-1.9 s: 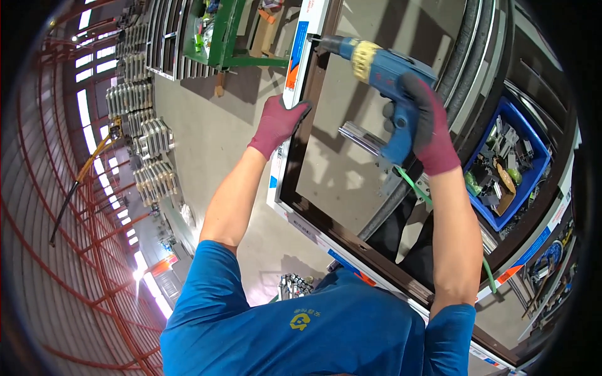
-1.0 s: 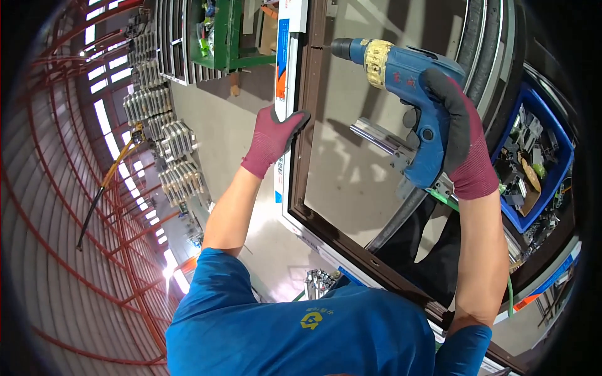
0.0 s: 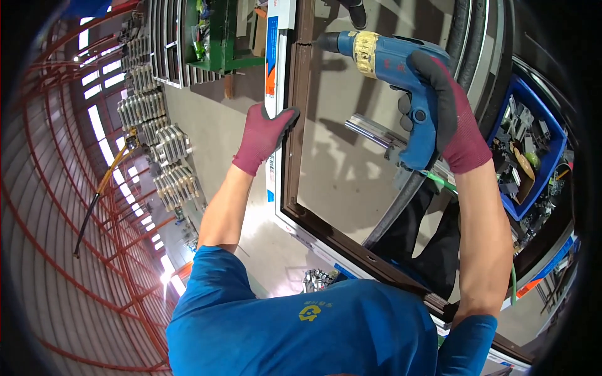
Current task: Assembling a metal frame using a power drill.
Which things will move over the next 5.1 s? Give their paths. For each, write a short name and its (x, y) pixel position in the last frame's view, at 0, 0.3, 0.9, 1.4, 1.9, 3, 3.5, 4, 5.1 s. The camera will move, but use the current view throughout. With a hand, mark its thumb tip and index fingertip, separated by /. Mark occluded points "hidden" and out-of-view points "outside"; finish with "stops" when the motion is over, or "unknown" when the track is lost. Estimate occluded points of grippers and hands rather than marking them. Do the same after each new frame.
blue power drill with yellow tape: (400, 71) (394, 68) (388, 69) (540, 255) hidden hidden (548, 178) stops
brown metal window frame with white film: (557, 256) (557, 256) (557, 256) (557, 256) hidden (567, 195) hidden hidden hidden
left hand: (292, 112)/(291, 114) (293, 112)/(292, 114) (294, 116)/(293, 111) (292, 108)/(289, 109) (309, 134)/(275, 118) (508, 282)/(509, 252) (504, 273)/(506, 247) (505, 276)/(502, 251) unknown
right hand: (417, 57)/(403, 69) (410, 53)/(400, 65) (405, 52)/(395, 69) (543, 316)/(559, 269) unknown

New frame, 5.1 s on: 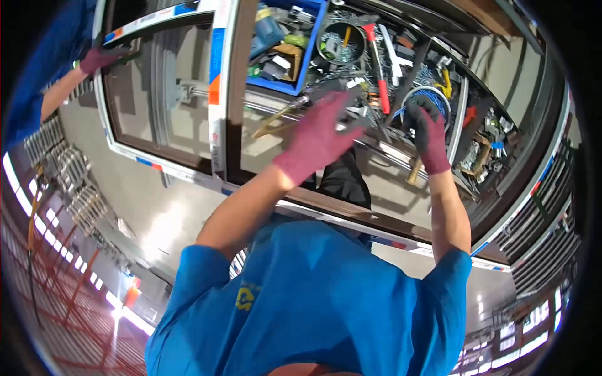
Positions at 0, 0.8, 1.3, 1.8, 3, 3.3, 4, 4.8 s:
black and silver pneumatic screwdriver: (322, 92) (342, 89) (375, 89) (326, 95) (358, 36) (353, 32) (341, 29) (330, 12)
blue screw: hidden (270, 124) (254, 93) (233, 52) outside outside (246, 3) (246, 3)
left hand: (358, 125)/(351, 97) (268, 138)/(278, 131) (207, 85)/(227, 80) (210, 55)/(232, 51) (218, 66)/(210, 45) (205, 42)/(207, 34) (216, 11)/(235, 22) (216, 8)/(235, 17)
right hand: (411, 106)/(407, 107) (330, 82)/(336, 87) (373, 113)/(367, 109) (335, 150)/(341, 102) (371, 72)/(376, 33) (371, 63)/(373, 24) (369, 54)/(363, 17) (355, 33)/outside

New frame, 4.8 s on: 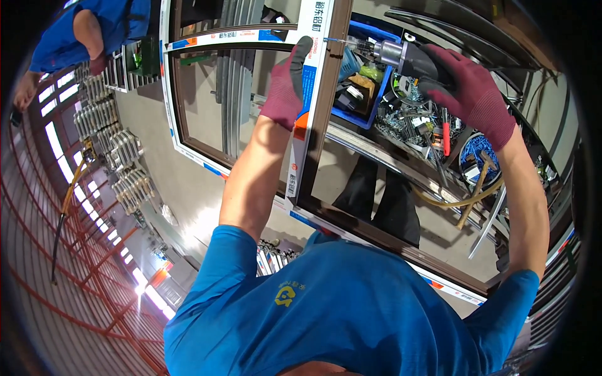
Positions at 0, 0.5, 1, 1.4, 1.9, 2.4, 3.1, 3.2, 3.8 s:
black and silver pneumatic screwdriver: (412, 60) (397, 56) (425, 97) (410, 116) (407, 109) (433, 83) (416, 72) (414, 72) (395, 63)
blue screw: hidden hidden hidden (331, 79) (341, 79) (341, 37) (338, 48) (337, 48) (331, 49)
left hand: (305, 40)/(322, 51) (306, 41)/(323, 49) (289, 71)/(289, 56) (315, 71)/(323, 55) (330, 72)/(333, 60) (352, 83)/(355, 67) (294, 39)/(314, 46) stops
right hand: (435, 90)/(430, 45) (421, 86)/(415, 38) (441, 141)/(442, 87) (429, 158)/(429, 104) (426, 149)/(429, 99) (452, 118)/(454, 74) (436, 100)/(432, 58) (434, 99)/(430, 58) (417, 84)/(411, 46)

